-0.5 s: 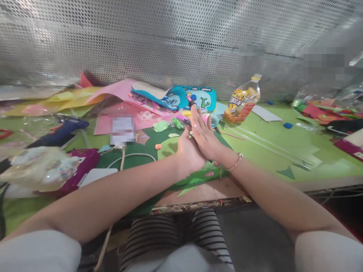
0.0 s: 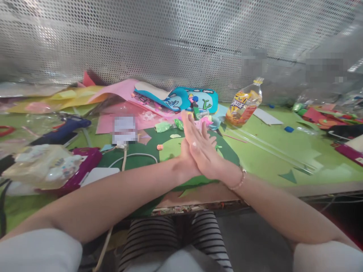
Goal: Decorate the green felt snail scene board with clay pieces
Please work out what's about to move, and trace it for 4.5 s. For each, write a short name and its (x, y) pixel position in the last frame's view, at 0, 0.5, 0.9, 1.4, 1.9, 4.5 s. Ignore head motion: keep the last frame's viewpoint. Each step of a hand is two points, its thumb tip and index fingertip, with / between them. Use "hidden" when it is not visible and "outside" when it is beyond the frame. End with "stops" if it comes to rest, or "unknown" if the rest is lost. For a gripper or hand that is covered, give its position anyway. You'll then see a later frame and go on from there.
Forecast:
thin dark green clay strand: hidden hidden (205, 153) (200, 146) (195, 137) hidden
left hand: (193, 132)/(207, 121) (199, 130)/(206, 120) (197, 129)/(219, 131) unknown
right hand: (193, 138)/(188, 110) (193, 136)/(185, 111) (205, 122)/(193, 107) (192, 145)/(180, 122) (201, 144)/(187, 112) (194, 155)/(177, 130)

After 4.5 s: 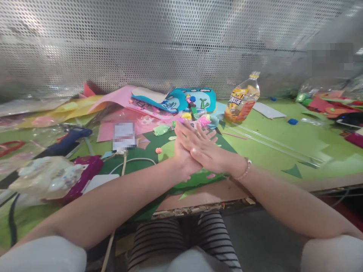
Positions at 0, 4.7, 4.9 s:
left hand: (184, 138)/(170, 130) (192, 125)/(202, 129) (196, 124)/(198, 128)
right hand: (189, 159)/(170, 134) (212, 114)/(197, 109) (218, 107)/(201, 102)

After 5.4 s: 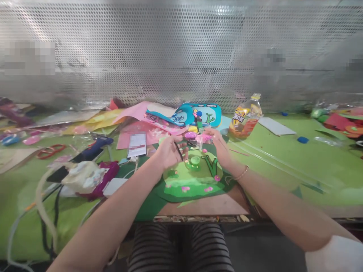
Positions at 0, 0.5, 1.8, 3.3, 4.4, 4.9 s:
left hand: (182, 142)/(182, 140) (181, 144)/(185, 140) (162, 134)/(183, 134) (166, 138)/(189, 136) (167, 144)/(178, 133) (170, 143)/(184, 138)
right hand: (213, 137)/(205, 132) (214, 141)/(206, 134) (187, 168)/(178, 150) (189, 165)/(181, 146) (157, 146)/(152, 133) (168, 152)/(166, 149)

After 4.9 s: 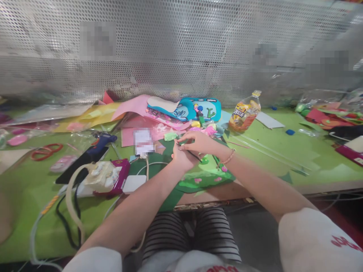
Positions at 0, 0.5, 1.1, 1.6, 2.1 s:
thin dark green clay strand: (191, 153) (196, 152) (208, 147) stops
left hand: (180, 138)/(194, 134) (184, 133)/(204, 138) (208, 150)/(211, 151) (209, 150)/(210, 154) (210, 147)/(209, 150)
right hand: (181, 148)/(178, 145) (190, 140)/(189, 141) (214, 144)/(212, 140) (212, 147)/(211, 145) (211, 148)/(208, 145)

